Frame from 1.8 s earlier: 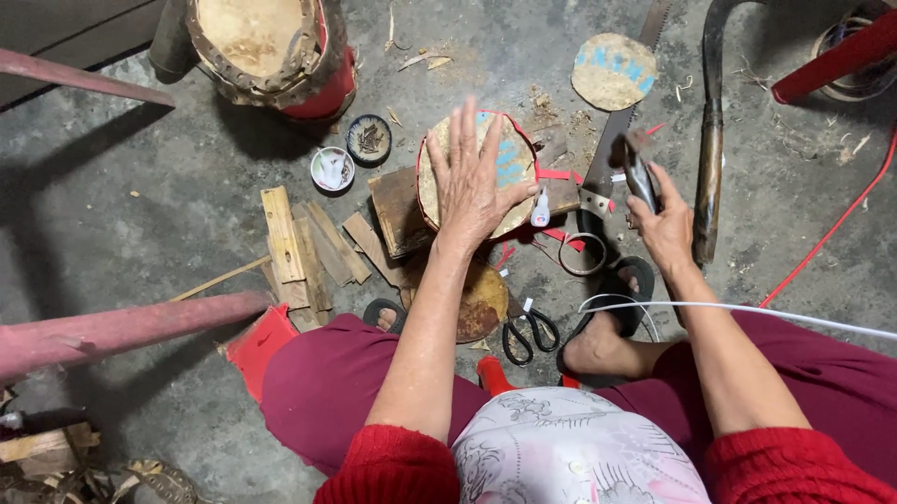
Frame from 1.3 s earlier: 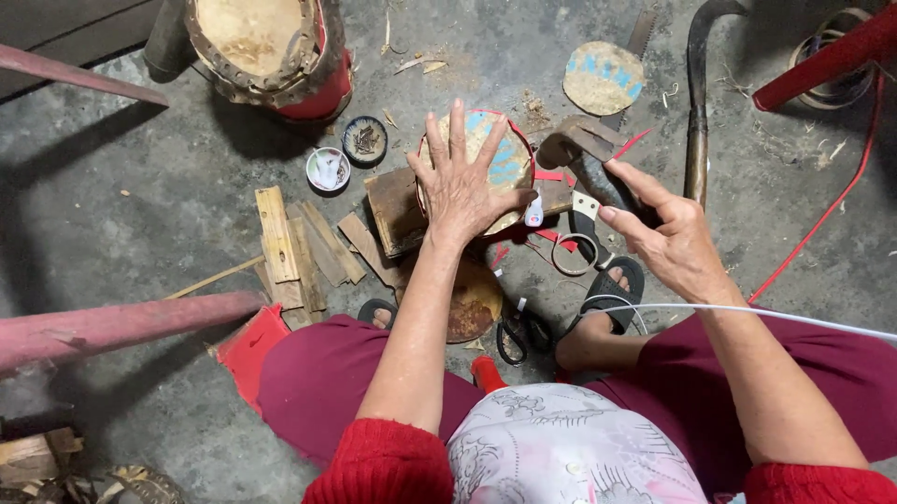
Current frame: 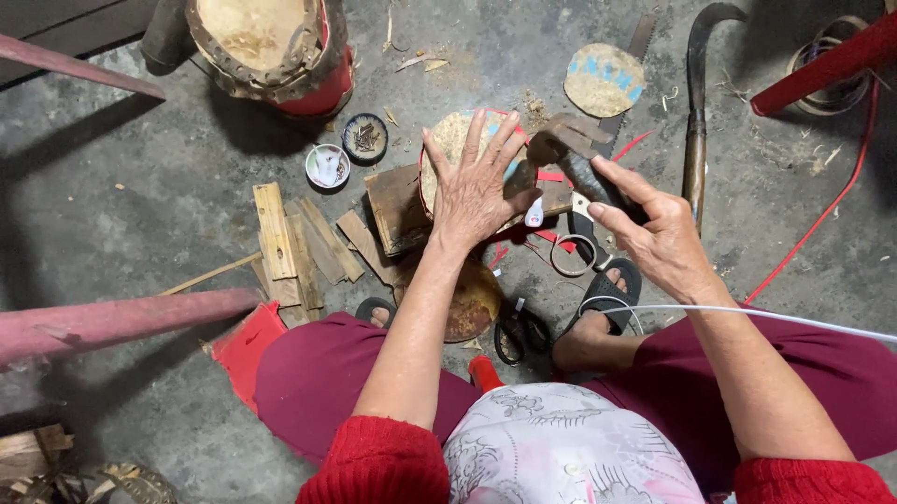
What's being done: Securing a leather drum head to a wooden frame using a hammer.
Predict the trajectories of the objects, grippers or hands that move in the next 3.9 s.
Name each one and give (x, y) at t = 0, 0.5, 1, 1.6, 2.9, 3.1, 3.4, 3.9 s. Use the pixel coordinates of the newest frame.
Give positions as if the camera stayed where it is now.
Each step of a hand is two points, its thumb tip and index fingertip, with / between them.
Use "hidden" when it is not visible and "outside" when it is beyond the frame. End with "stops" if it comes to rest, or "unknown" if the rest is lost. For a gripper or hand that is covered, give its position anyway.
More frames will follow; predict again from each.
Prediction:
claw hammer with dark handle: (617, 200) (628, 190) (615, 203) (633, 188) (628, 245) stops
small white glue bottle: (534, 211) (534, 211) (534, 211) hidden hidden hidden hidden (542, 268)
left hand: (542, 189)/(526, 135) (539, 192)/(529, 137) (535, 182)/(530, 137) (536, 187)/(528, 139) (549, 206)/(544, 164) stops
right hand: (591, 210)/(593, 162) (601, 201)/(607, 150) (594, 208)/(596, 164) (618, 199)/(628, 142) (561, 256)/(554, 241) (553, 264)/(542, 255) stops

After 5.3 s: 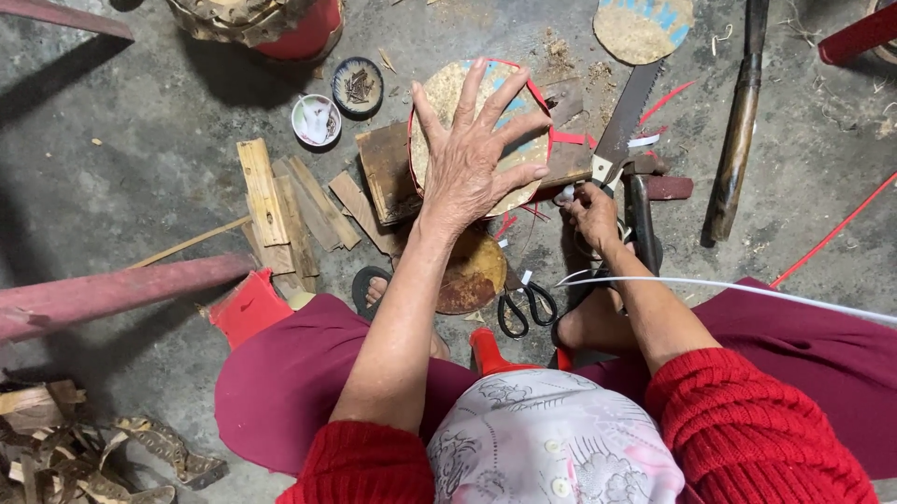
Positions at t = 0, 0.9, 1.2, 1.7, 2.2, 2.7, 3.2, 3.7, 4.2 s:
claw hammer with dark handle: (642, 217) (642, 217) (642, 217) (639, 211) (650, 216) (801, 136) (631, 209) (606, 210) (622, 197)
left hand: (554, 178)/(549, 127) (553, 177)/(547, 128) (552, 179)/(548, 131) (552, 179)/(545, 131) (545, 175)/(541, 127) (545, 170)/(539, 125) (530, 168)/(534, 128) (533, 167)/(536, 123) (529, 159)/(529, 125)
right hand: (569, 206)/(570, 196) (549, 172)/(557, 167) (579, 159)/(588, 155) (624, 205)/(645, 195) (640, 199)/(656, 197) (722, 89)/(733, 74) (597, 174)/(600, 103) (589, 175)/(589, 114) (605, 173)/(603, 113)

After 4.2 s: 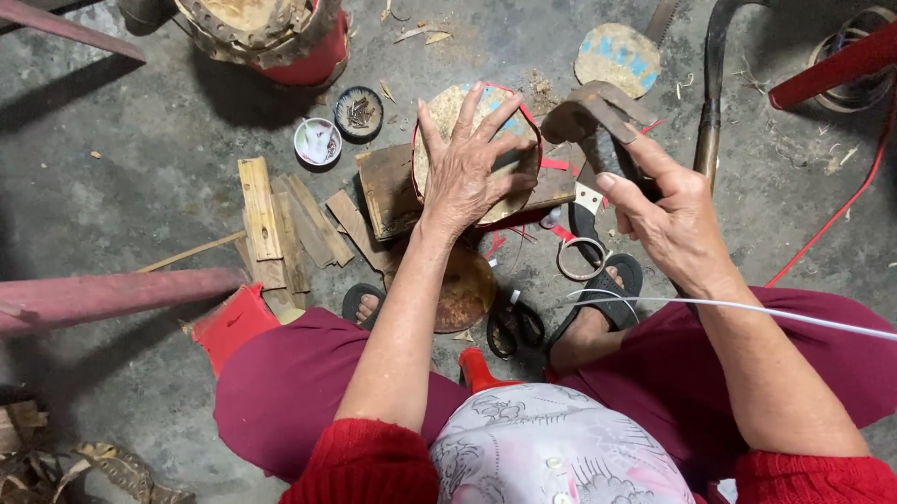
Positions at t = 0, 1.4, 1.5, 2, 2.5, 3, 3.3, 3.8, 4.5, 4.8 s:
claw hammer with dark handle: (631, 182) (636, 176) (636, 177) (632, 186) (638, 191) (626, 180) (629, 177) (620, 187) stops
left hand: (530, 180)/(530, 150) (535, 186)/(530, 151) (533, 186)/(530, 144) (539, 177)/(530, 105) (541, 176)/(534, 131) stops
right hand: (602, 186)/(599, 136) (599, 179)/(599, 127) (602, 179)/(602, 129) (595, 186)/(596, 129) (587, 189)/(588, 135) (595, 180)/(600, 122) (601, 177)/(607, 121) (594, 178)/(594, 124) (595, 178)/(598, 123) (604, 173)/(609, 115)

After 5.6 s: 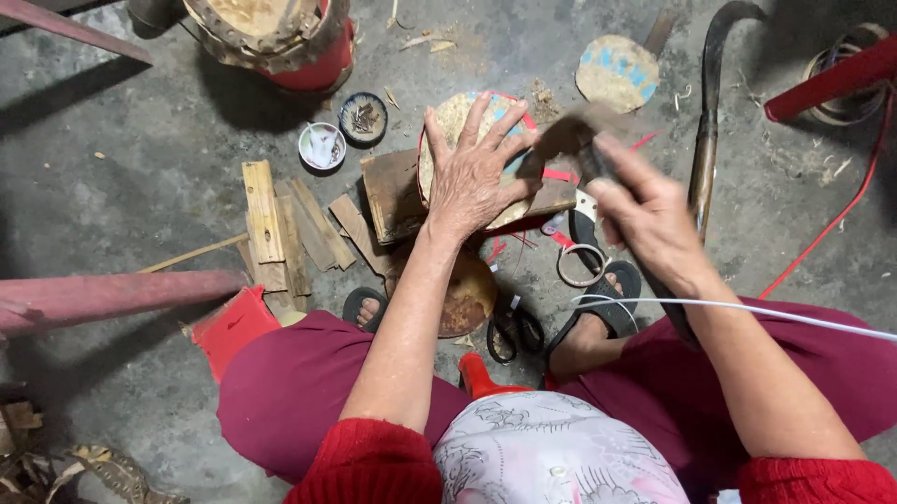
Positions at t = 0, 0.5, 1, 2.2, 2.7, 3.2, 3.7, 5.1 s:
claw hammer with dark handle: (621, 203) (636, 194) (620, 206) (716, 222) (646, 218) (607, 213) (634, 202) (640, 202)
left hand: (541, 185)/(538, 135) (544, 184)/(536, 143) (544, 174)/(534, 141) (548, 198)/(537, 166) (542, 193)/(518, 119) (537, 206)/(514, 120) stops
right hand: (602, 190)/(603, 136) (617, 178)/(619, 122) (603, 183)/(602, 132) (705, 209)/(722, 155) (627, 196)/(631, 149) (589, 195)/(582, 150) (616, 187)/(615, 132) (628, 182)/(631, 136)

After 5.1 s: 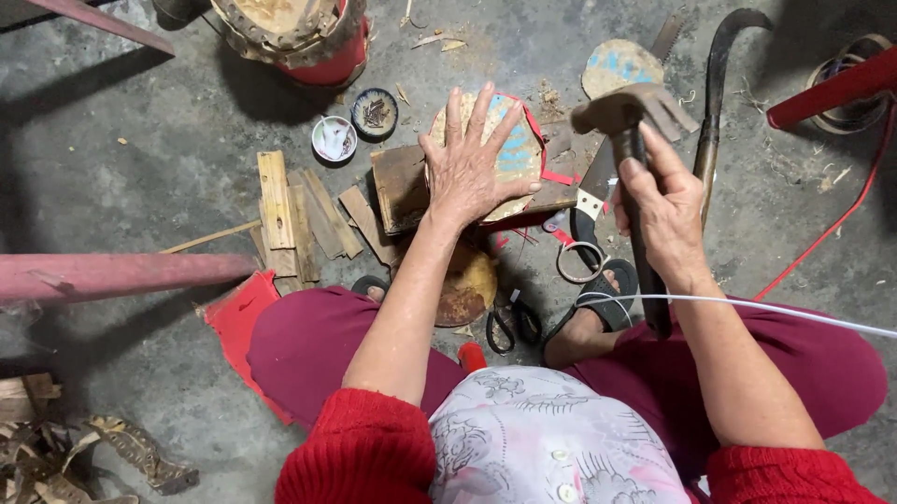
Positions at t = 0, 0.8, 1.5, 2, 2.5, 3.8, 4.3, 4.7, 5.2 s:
claw hammer with dark handle: (638, 189) (630, 221) (645, 200) (616, 202) (619, 196) (644, 236) (641, 264) (636, 257) (636, 257)
left hand: (539, 189)/(519, 106) (502, 171)/(476, 111) (521, 172)/(476, 111) (521, 170)/(476, 112) (519, 171)/(475, 112) (508, 165)/(451, 106) (459, 160)/(435, 138) (448, 161)/(437, 138) (439, 173)/(435, 156)
right hand: (626, 169)/(631, 124) (619, 207)/(633, 202) (628, 185)/(633, 132) (607, 173)/(604, 130) (605, 166)/(602, 126) (632, 214)/(648, 216) (632, 244)/(648, 236) (542, 205)/(551, 195) (545, 196)/(550, 186)

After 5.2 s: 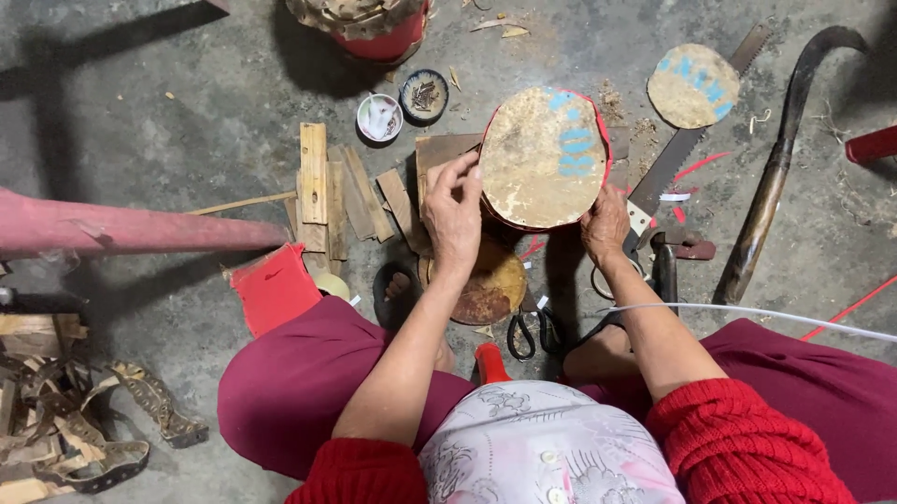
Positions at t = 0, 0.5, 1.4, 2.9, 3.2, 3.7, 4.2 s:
left hand: (480, 172)/(478, 154) (495, 176)/(480, 154) (506, 148)/(496, 137) (491, 141)/(504, 144) (500, 144)/(496, 141) (499, 134)/(499, 138) (500, 146)/(502, 142)
right hand: (579, 208)/(586, 200) (640, 167)/(640, 163) (532, 132)/(530, 122) (515, 135)/(496, 112) (638, 95)/(644, 64) (595, 175)/(619, 130) (599, 176)/(620, 133)

